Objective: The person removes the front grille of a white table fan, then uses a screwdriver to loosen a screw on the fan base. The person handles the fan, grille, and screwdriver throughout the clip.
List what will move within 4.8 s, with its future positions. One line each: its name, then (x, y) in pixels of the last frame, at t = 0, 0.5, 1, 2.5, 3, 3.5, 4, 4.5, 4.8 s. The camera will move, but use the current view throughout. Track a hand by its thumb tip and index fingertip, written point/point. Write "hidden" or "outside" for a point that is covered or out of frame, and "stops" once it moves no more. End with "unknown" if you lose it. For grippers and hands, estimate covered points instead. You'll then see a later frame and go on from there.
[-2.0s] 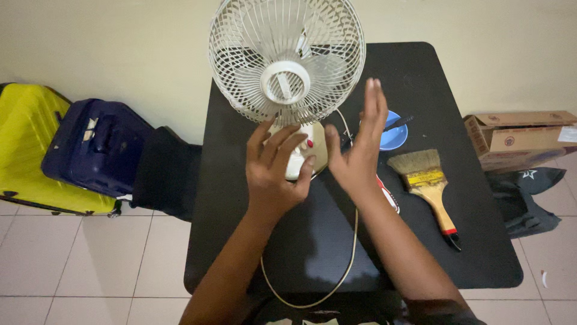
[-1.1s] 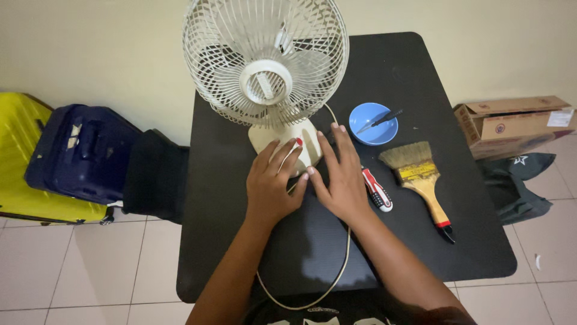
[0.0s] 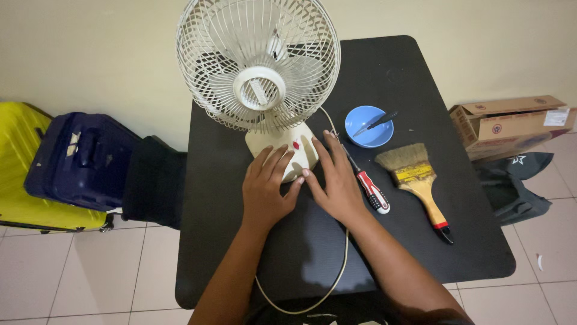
left hand: (301, 178)/(290, 152) (292, 173)/(282, 149) (286, 167)/(277, 151) (258, 120)/(189, 90) (260, 119)/(190, 87) (248, 105)/(191, 79) (237, 73)/(202, 24) (236, 67)/(208, 30) (236, 66)/(209, 29)
right hand: (305, 172)/(316, 139) (309, 167)/(319, 138) (314, 160)/(323, 129) (311, 102)/(346, 68) (288, 99)/(337, 52) (298, 89)/(339, 49) (297, 90)/(335, 45) (301, 82)/(331, 41) (302, 80)/(332, 38)

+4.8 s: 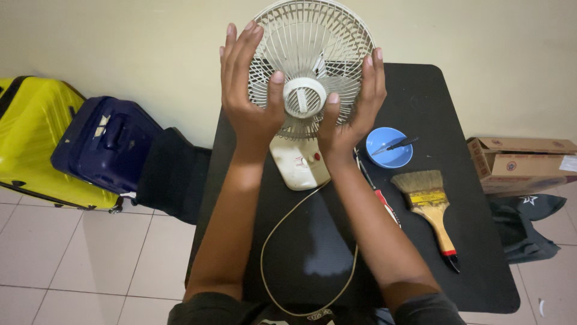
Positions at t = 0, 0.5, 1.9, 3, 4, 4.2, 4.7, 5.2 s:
white wire front grille: (304, 90) (304, 91) (299, 118) (392, 163) (456, 128) (460, 128) (444, 129) (442, 130)
left hand: (277, 70)/(258, 33) (277, 68)/(259, 32) (268, 105)/(246, 77) (347, 169)/(349, 138) (387, 188)/(397, 176) (389, 188)/(398, 176) (384, 186)/(392, 171) (379, 185)/(386, 167)
right hand: (336, 92)/(371, 57) (336, 95)/(369, 60) (330, 124)/(359, 93) (421, 172)/(452, 143) (451, 155)/(465, 140) (449, 154)/(453, 143) (434, 162)/(429, 150) (421, 157)/(428, 147)

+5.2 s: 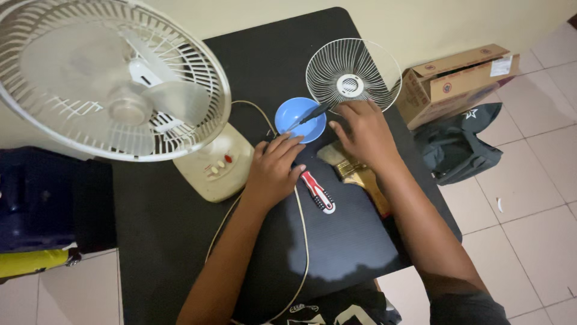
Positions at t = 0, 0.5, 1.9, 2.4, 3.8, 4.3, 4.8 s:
white table fan: (141, 108) (141, 108) (158, 116) (151, 119) stops
power cord with plug: (269, 138) (269, 138) (269, 138) (269, 138) (275, 142) (281, 147) (291, 160)
left hand: (301, 168)/(301, 147) (272, 181)/(273, 166) (227, 167)/(188, 144) (229, 177)/(193, 155) (274, 154)/(263, 144) (277, 156)/(268, 148) (281, 167)/(282, 150)
right hand: (333, 124)/(337, 110) (281, 166)/(283, 146) (280, 170)/(294, 163) (295, 175)/(311, 166) (302, 178)/(310, 167) (297, 171)/(302, 154) (295, 172)/(298, 154)

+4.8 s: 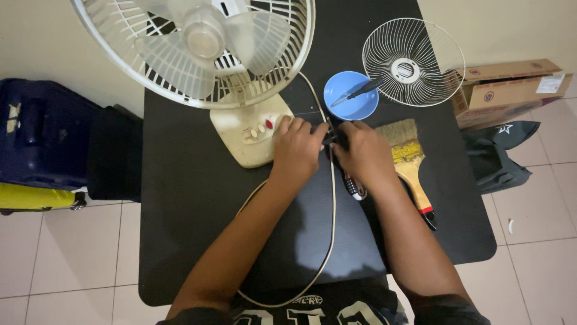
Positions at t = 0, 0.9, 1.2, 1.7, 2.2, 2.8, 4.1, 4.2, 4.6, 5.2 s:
power cord with plug: (329, 137) (319, 150) (319, 151) (322, 157) (322, 159) (329, 158) (335, 150) (336, 149) (335, 148) (332, 146)
left hand: (320, 142)/(325, 124) (315, 154)/(318, 151) (315, 149)/(318, 152) (318, 152)/(317, 150) (321, 153)/(321, 152) (316, 129)/(310, 129) (303, 101)/(304, 97) (306, 107)/(304, 101) (312, 102)/(309, 101) (337, 108)/(343, 98)
right hand: (333, 149)/(340, 131) (322, 150)/(324, 144) (324, 151)/(326, 145) (330, 160)/(328, 150) (330, 162)/(327, 151) (335, 161)/(332, 149) (336, 157)/(336, 146) (336, 157)/(337, 146) (336, 155)/(337, 145) (339, 150)/(340, 139)

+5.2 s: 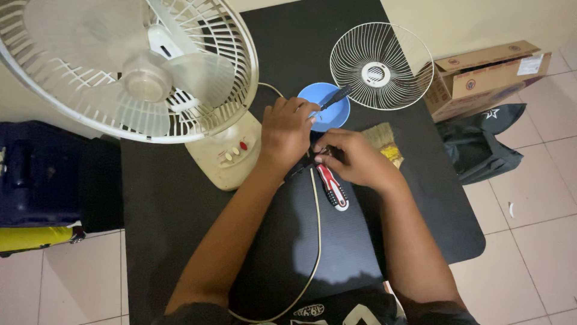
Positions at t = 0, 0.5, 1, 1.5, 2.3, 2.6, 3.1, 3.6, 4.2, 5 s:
power cord with plug: (308, 160) (299, 155) (286, 157) (286, 156) (284, 154) (277, 150) (277, 148) (278, 150) (286, 157) (291, 153)
black plug casing half: hidden hidden hidden hidden (288, 154) (289, 155) (322, 118) (311, 116) stops
black plug casing half: hidden hidden hidden hidden hidden (274, 151) (275, 149) (276, 150) (285, 157) (270, 144)
left hand: (312, 119)/(316, 109) (305, 169)/(294, 143) (290, 170)/(283, 148) (286, 170)/(283, 146) (284, 167)/(278, 147) (278, 158)/(272, 141) (280, 158)/(271, 140) (281, 160)/(273, 142) (288, 166)/(282, 148) (276, 148)/(276, 132)
right hand: (318, 161)/(317, 151) (305, 147)/(306, 141) (296, 164)/(289, 143) (296, 165)/(292, 142) (293, 166)/(291, 142) (298, 163)/(295, 140) (322, 131)/(331, 107) (323, 125)/(332, 110) (298, 150)/(296, 141) (304, 148)/(300, 143)

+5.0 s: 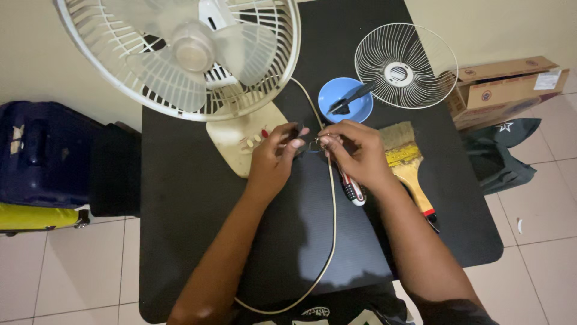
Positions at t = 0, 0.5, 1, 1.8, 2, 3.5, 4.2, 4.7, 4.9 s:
red and white screwdriver: (345, 177) (345, 177) (345, 177) (345, 177) (344, 170) (327, 150) (324, 151) (322, 145) (321, 143)
power cord with plug: (313, 144) (342, 138) (343, 130) (306, 139) (297, 134) (278, 126) (272, 126) (269, 126) (268, 124)
black plug casing half: (293, 134) (338, 110) (348, 114) stops
left hand: (299, 139)/(299, 123) (332, 121)/(329, 104) (338, 124)/(339, 119) (305, 138)/(303, 132) (304, 138)/(297, 127) (285, 128)/(285, 121) (279, 123)/(280, 121) stops
right hand: (327, 140)/(323, 135) (350, 134)/(348, 130) (353, 128)/(349, 123) (329, 149)/(334, 142) (332, 179)/(355, 164) (346, 158)/(339, 145) (344, 159)/(336, 141) (345, 153)/(341, 134) (347, 157)/(345, 140)

